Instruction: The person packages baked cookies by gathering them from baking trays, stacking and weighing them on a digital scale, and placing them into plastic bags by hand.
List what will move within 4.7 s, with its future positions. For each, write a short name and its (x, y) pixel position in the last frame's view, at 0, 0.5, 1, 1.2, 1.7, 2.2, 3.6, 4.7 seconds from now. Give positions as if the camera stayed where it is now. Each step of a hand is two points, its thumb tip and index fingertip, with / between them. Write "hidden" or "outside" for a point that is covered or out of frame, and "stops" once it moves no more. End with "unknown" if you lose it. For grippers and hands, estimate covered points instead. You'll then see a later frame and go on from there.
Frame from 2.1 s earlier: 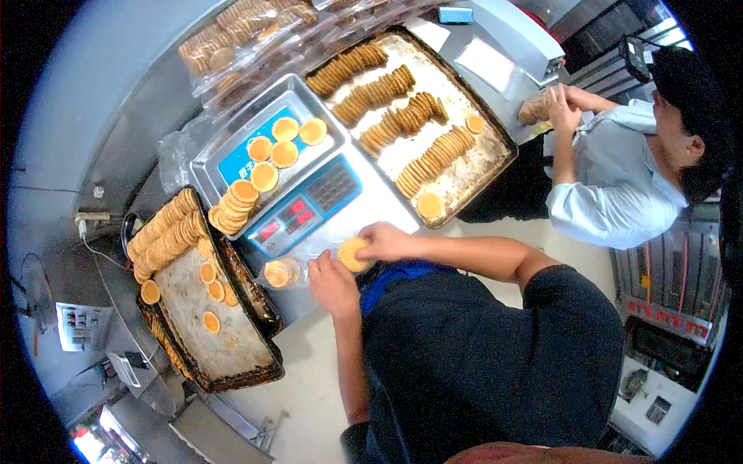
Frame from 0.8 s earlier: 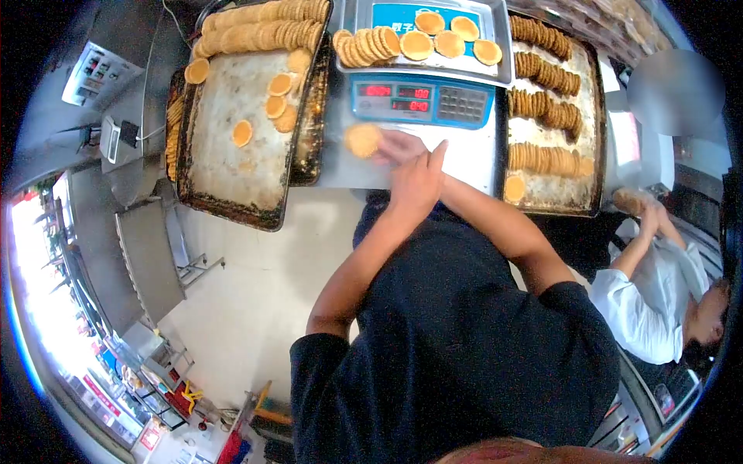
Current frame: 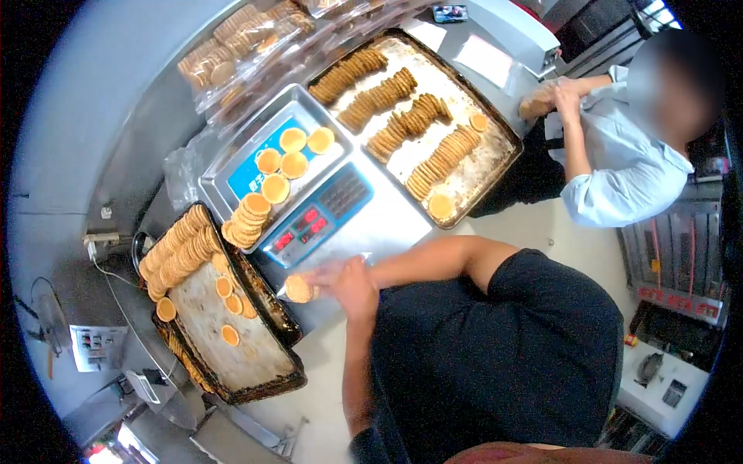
clear plastic zip bag: (318, 282) (317, 275) (320, 274) (316, 272) (316, 278) (302, 279) (315, 292) (298, 285)
stack of round cookies: (300, 288) (297, 280) (300, 275) (297, 273) (296, 280) (291, 280) hidden (284, 292)
left hand: (362, 263)/(360, 261) (364, 265)/(362, 260) (369, 267)/(368, 259) (365, 266)/(363, 258) (369, 264)/(366, 260) (343, 261)/(341, 259) (299, 287)/(289, 274) (306, 307)/(292, 301)
right hand: (316, 269)/(310, 274) (317, 271)/(311, 271) (321, 280)/(312, 276) (321, 280)/(311, 274) (324, 283)/(311, 276) (342, 283)/(325, 278) (343, 272)/(320, 272) (255, 248)/(246, 220)

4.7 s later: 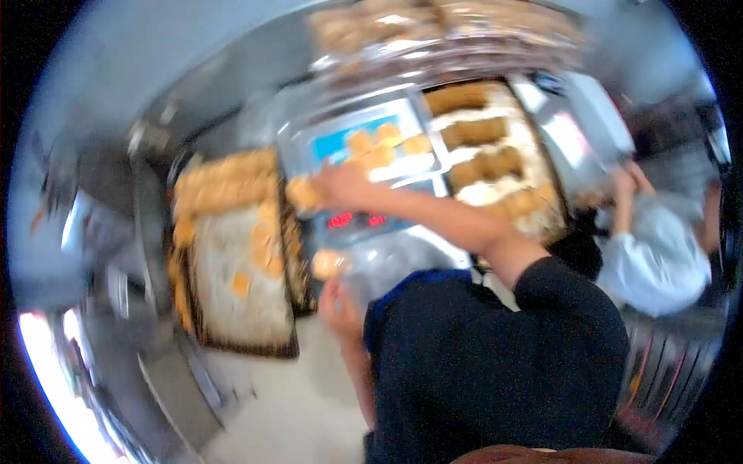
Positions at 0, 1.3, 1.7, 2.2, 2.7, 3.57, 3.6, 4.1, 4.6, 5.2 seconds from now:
clear plastic zip bag: (344, 264) (366, 261) (361, 260) (350, 263) (351, 266) (354, 265) (354, 264) (348, 263) stops
stack of round cookies: (327, 264) (342, 262) (330, 262) (325, 262) (328, 264) (332, 258) (332, 259) (326, 265) stops
stack of round cookies: (322, 189) (437, 240) (433, 256) (384, 268) (358, 264) (357, 264) (357, 265) (351, 261) stops
gathered stack of round cookies: (417, 145) (417, 145) (417, 145) (417, 145) (417, 145) (417, 145) (417, 145) (411, 146) (395, 154) (406, 139)
left hand: (343, 288)/(331, 276) (414, 267)/(412, 247) (414, 270)/(393, 263) (404, 272)/(397, 267) (406, 279)/(396, 260) (409, 272)/(404, 253) (409, 273)/(403, 253) (379, 261)/(377, 267) (384, 259)/(380, 267) (382, 265)/(380, 264)
right hand: (318, 213)/(320, 184) (450, 232)/(441, 235) (434, 256)/(438, 249) (389, 266)/(387, 266) (374, 265)/(372, 263) (400, 262)/(394, 261) (402, 262)/(397, 261) (407, 146)/(408, 134) (393, 159)/(394, 145) (400, 144)/(400, 131)

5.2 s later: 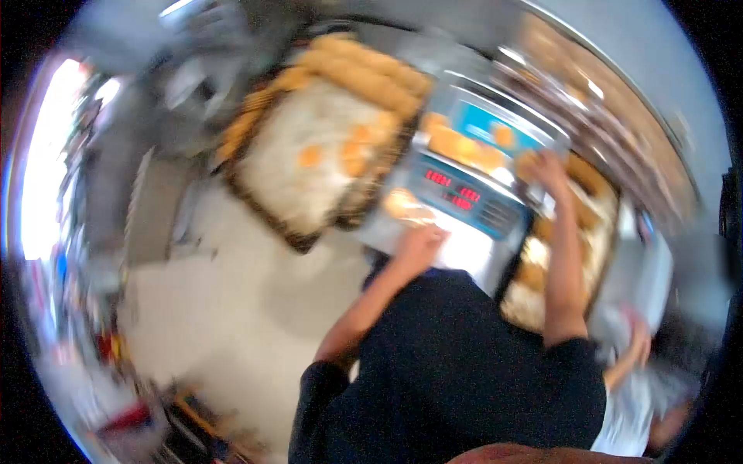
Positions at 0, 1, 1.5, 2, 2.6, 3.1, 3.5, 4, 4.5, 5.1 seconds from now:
clear plastic zip bag: (416, 213) (406, 216) (402, 216) (404, 220) (419, 218) (420, 220) (420, 220) (419, 216) (422, 217) (450, 224)
stack of round cookies: (398, 203) (395, 204) (394, 206) (391, 206) (401, 201) (401, 202) (401, 202) (397, 200) (400, 202) (420, 206)
stack of round cookies: (418, 215) hidden hidden (408, 225) (422, 220) (418, 219) hidden hidden hidden hidden
gathered stack of round cookies: (528, 166) (508, 145) (512, 154) (460, 220) (479, 265) (428, 234) (424, 227) (421, 220) (423, 217) (433, 221)
small stack of round cookies: (464, 150) (464, 150) (464, 150) (464, 150) (464, 150) (464, 150) (464, 150) (464, 150) (457, 146) (460, 207)
left hand: (446, 239)/(444, 237) (447, 235)/(436, 240) (454, 227)/(450, 226) (451, 193)/(463, 200) (464, 267)/(451, 250) (453, 261)/(458, 240) (454, 262)/(460, 240) (455, 258)/(462, 235) (445, 232)/(440, 222) (455, 204)/(469, 202)
right hand: (525, 165)/(531, 156) (506, 141)/(512, 127) (508, 153)/(517, 133) (450, 234)/(463, 204) (481, 268)/(484, 263) (440, 236)/(434, 234) (442, 240)/(434, 237) (447, 238)/(439, 229) (458, 149)/(453, 126) (461, 217)/(478, 206)

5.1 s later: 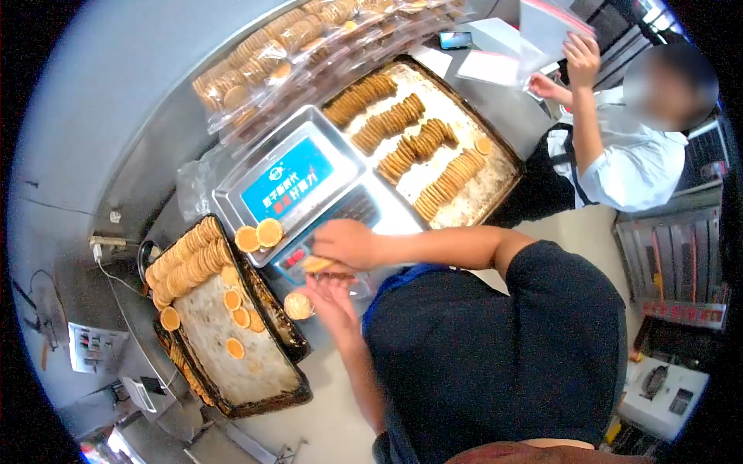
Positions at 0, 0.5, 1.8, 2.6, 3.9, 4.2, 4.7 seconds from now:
clear plastic zip bag: (316, 298) (316, 298) (326, 295) (322, 302) (320, 307) (315, 314) (307, 347)
small stack of round cookies: (318, 264) (373, 268) (342, 285) (333, 292) hidden hidden hidden
left hand: (307, 277)/(316, 256) (376, 263)/(369, 255) (368, 288)/(349, 271) (323, 302)/(307, 287) (322, 301)/(313, 294) (307, 324)/(299, 317) (312, 336)/(304, 333)
right hand: (324, 272)/(321, 251) (379, 263)/(370, 257) (355, 284)/(356, 286) (346, 284)/(348, 292) (336, 295)/(338, 291) (324, 260)/(321, 247) (272, 235)/(256, 221)

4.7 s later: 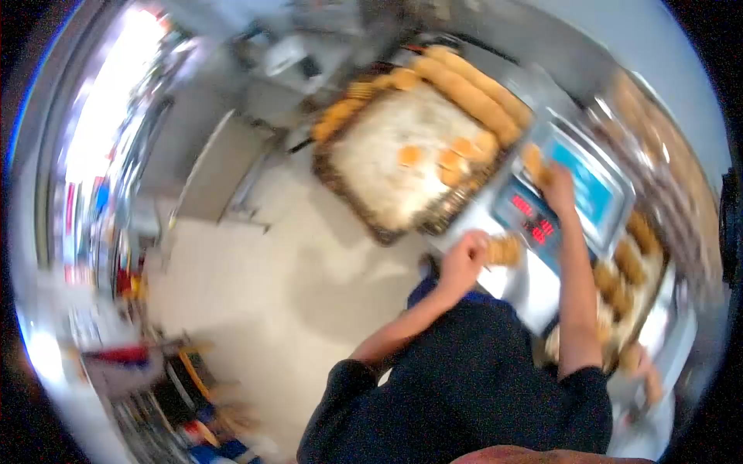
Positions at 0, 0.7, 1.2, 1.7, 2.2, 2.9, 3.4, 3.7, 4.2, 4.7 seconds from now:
clear plastic zip bag: (500, 251) (504, 249) (509, 245) (510, 243) (508, 243) (509, 245) (515, 245) stops
pair of round cookies: (535, 165) (541, 179) hidden hidden hidden hidden hidden hidden hidden hidden
left hand: (482, 246)/(482, 237) (482, 244)/(483, 234) (513, 237)/(508, 237) (502, 230)/(497, 225) (487, 233)/(491, 224) (475, 233)/(479, 225) (480, 239)/(483, 232) (478, 234)/(479, 229) (482, 233)/(481, 228) (489, 236)/(490, 233)
right hand: (538, 181)/(547, 163) (533, 186)/(544, 174) (509, 247)/(518, 244) (494, 251)/(500, 247) (490, 247)/(497, 245) (536, 262)/(538, 257) (541, 260)/(541, 256) (547, 257)/(549, 242) (541, 252)/(544, 242) (536, 250)/(544, 248)

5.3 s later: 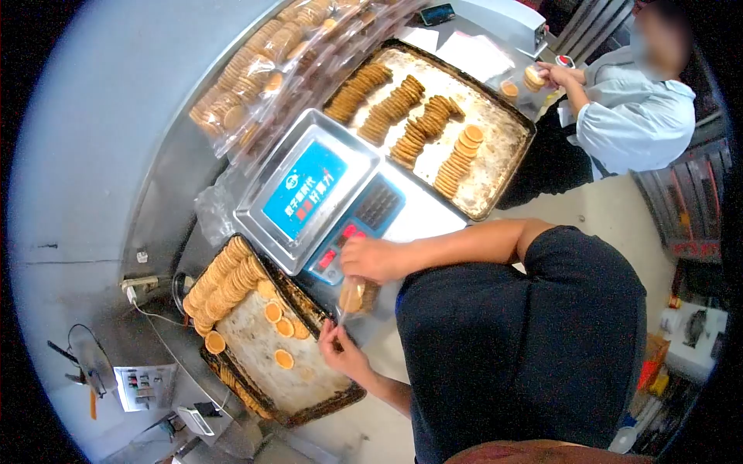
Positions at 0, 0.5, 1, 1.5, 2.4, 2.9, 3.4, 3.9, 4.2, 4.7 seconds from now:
clear plastic zip bag: (358, 296) (356, 297) (352, 295) (354, 295) (361, 288) (366, 282) (364, 287) (364, 290) (368, 298) (359, 266)
left hand: (338, 328)/(338, 329) (344, 320)/(344, 322) (349, 318)/(345, 315) (355, 315)/(355, 312) (352, 302)/(341, 300) (367, 278)/(360, 276) (355, 305)/(347, 301) (347, 324)/(344, 325) (359, 321)/(357, 325) (327, 340)/(333, 340)
right hand: (358, 281)/(354, 278) (358, 286)/(354, 282) (355, 297)/(352, 291) (357, 307)/(355, 301) (371, 280)/(368, 270) (372, 280)/(369, 270) (376, 279)/(373, 273) (373, 276)/(374, 270) (384, 304)/(373, 279) (345, 235)/(363, 239)

